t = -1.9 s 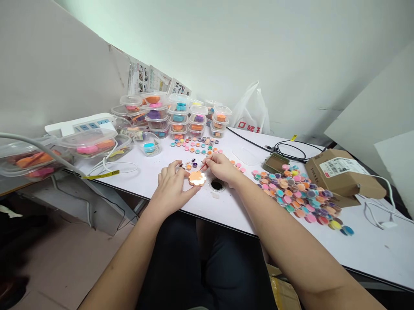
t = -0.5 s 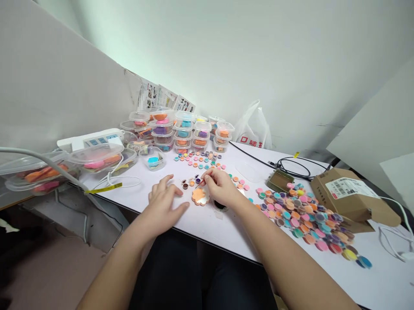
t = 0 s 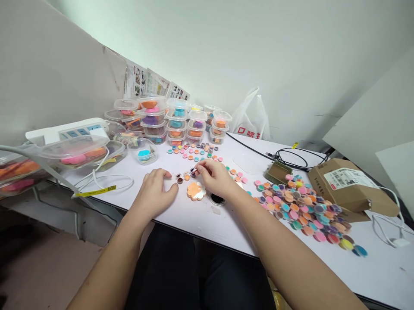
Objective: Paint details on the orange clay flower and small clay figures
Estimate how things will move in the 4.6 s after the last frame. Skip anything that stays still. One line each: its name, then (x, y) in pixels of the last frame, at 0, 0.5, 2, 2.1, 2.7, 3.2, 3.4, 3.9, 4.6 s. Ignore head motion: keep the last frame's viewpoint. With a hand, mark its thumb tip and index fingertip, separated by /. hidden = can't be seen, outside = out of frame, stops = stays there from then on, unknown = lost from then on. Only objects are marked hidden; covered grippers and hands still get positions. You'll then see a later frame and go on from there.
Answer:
thin red paintbrush: (196, 170) (188, 173) (208, 180) (206, 179) (202, 186) (207, 175) (196, 169) (188, 174) (201, 171)
left hand: (176, 184)/(172, 180) (182, 182)/(180, 182) (204, 197)/(191, 188) (204, 197)/(190, 188) (203, 197)/(190, 187) (206, 206)/(182, 194) (184, 189)/(173, 183) (182, 181)/(177, 168) (169, 177)/(166, 191)
right hand: (200, 168)/(196, 173) (193, 170)/(191, 176) (207, 173)/(215, 181) (205, 170)/(212, 181) (199, 178)/(206, 187) (207, 166)/(215, 176) (198, 166)/(202, 175) (191, 170)/(197, 181) (202, 164)/(210, 176)

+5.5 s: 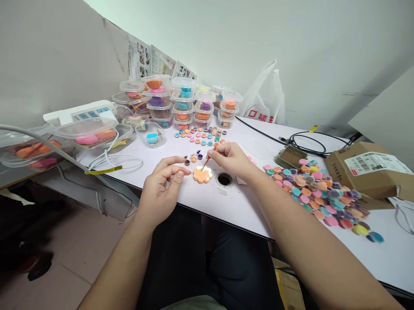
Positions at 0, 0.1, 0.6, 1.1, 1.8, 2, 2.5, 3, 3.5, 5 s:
orange clay flower: (202, 175) (202, 175) (202, 175) (202, 175) (202, 175) (202, 175) (202, 175) (202, 174) (196, 165) (194, 165)
thin red paintbrush: (207, 160) (207, 162) (208, 162) (210, 162) (209, 159) (211, 157) (212, 153) (213, 154) (206, 156) (198, 153)
left hand: (185, 171)/(189, 176) (184, 174)/(192, 178) (203, 193)/(190, 202) (208, 197)/(196, 196) (188, 236)/(176, 219) (181, 228)/(159, 220) (202, 195)/(186, 168) (209, 178)/(187, 159) (201, 172)/(179, 149) (201, 173)/(178, 153)
right hand: (206, 151)/(219, 164) (206, 152)/(219, 164) (208, 150)/(219, 162) (210, 152)/(221, 163) (210, 149)/(221, 160) (212, 146)/(223, 159) (214, 143)/(220, 155) (215, 141)/(217, 153) (206, 145)/(210, 158) (202, 146)/(198, 155)

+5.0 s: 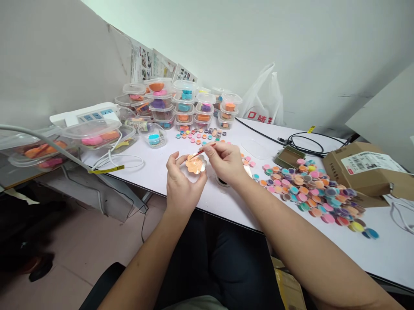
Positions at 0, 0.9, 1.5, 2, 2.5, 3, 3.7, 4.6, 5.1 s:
orange clay flower: (195, 164) (192, 164) (193, 164) (193, 163) (193, 163) (194, 162) (194, 162) (171, 146) (187, 156)
left hand: (202, 172)/(180, 153) (199, 172)/(176, 152) (199, 171)/(175, 152) (199, 171)/(175, 152) (201, 170)/(174, 153) (201, 170)/(175, 153) (202, 170)/(176, 154) (182, 154)/(157, 136) (192, 165)/(174, 139)
right hand: (203, 145)/(199, 154) (199, 148)/(196, 157) (206, 143)/(203, 155) (204, 142)/(200, 153) (203, 144)/(200, 155) (208, 141)/(201, 147) (205, 140)/(200, 147) (200, 151)/(200, 161) (207, 135)/(202, 143)

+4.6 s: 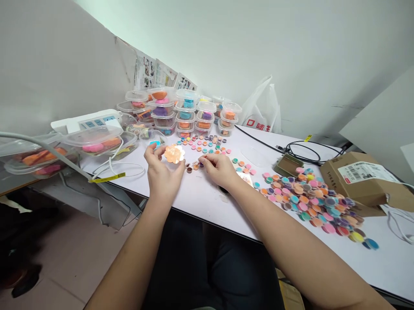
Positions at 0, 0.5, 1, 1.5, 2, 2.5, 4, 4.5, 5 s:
orange clay flower: (174, 154) (190, 165) (192, 164) (192, 164) (189, 164) (189, 163) (184, 164) stops
thin red paintbrush: (197, 163) (202, 153) (203, 152) (203, 153) (199, 157) (200, 158) (196, 161) (193, 165) (196, 161)
left hand: (184, 162)/(160, 144) (194, 174)/(177, 148) (195, 174)/(179, 149) (195, 175)/(177, 149) (196, 173)/(174, 149) (195, 172)/(174, 150) (191, 171)/(167, 148) stops
right hand: (202, 159)/(201, 169) (211, 145)/(205, 152) (210, 144)/(205, 152) (210, 147)/(204, 155) (205, 153)/(199, 158) (205, 153)/(200, 159) (198, 153)/(197, 160) (195, 156)/(194, 164) (198, 153)/(197, 160)

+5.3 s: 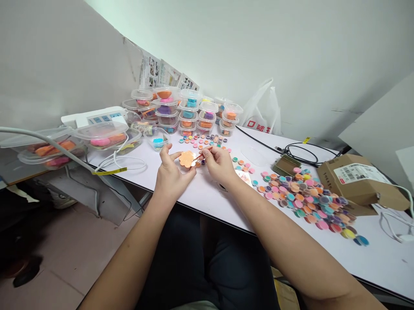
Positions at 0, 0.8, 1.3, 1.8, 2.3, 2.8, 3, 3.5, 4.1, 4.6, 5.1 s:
orange clay flower: (188, 158) (179, 155) (186, 159) (186, 160) (187, 161) (188, 162) (188, 161) stops
left hand: (193, 168)/(173, 145) (185, 164)/(166, 143) (193, 168)/(173, 146) stops
right hand: (201, 148)/(200, 156) (202, 157)/(201, 164) (203, 147)/(201, 156) (200, 151)/(201, 158) (202, 150)/(202, 158) (204, 149)/(203, 157) (205, 149)/(204, 157) (208, 148)/(205, 155) (204, 150)/(203, 158) (205, 147)/(205, 157) (210, 143)/(209, 156)

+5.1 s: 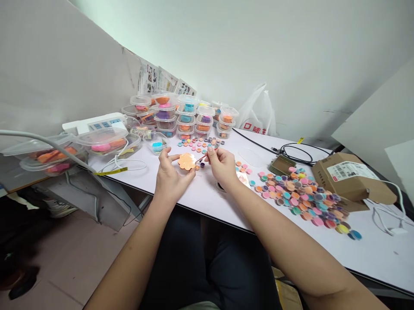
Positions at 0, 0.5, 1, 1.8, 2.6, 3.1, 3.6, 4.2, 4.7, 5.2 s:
thin red paintbrush: (202, 158) (205, 158) (196, 163) (200, 157) (197, 157) (198, 158) (201, 158) (203, 156) (198, 159) (198, 159)
right hand: (207, 146)/(206, 158) (208, 147)/(208, 159) (198, 158)/(198, 166) (204, 150)/(201, 156) (203, 155)/(198, 157) (202, 155)/(198, 159) (206, 151)/(203, 155) (209, 151)/(204, 153) (208, 160)/(201, 161) (206, 162)/(198, 161)

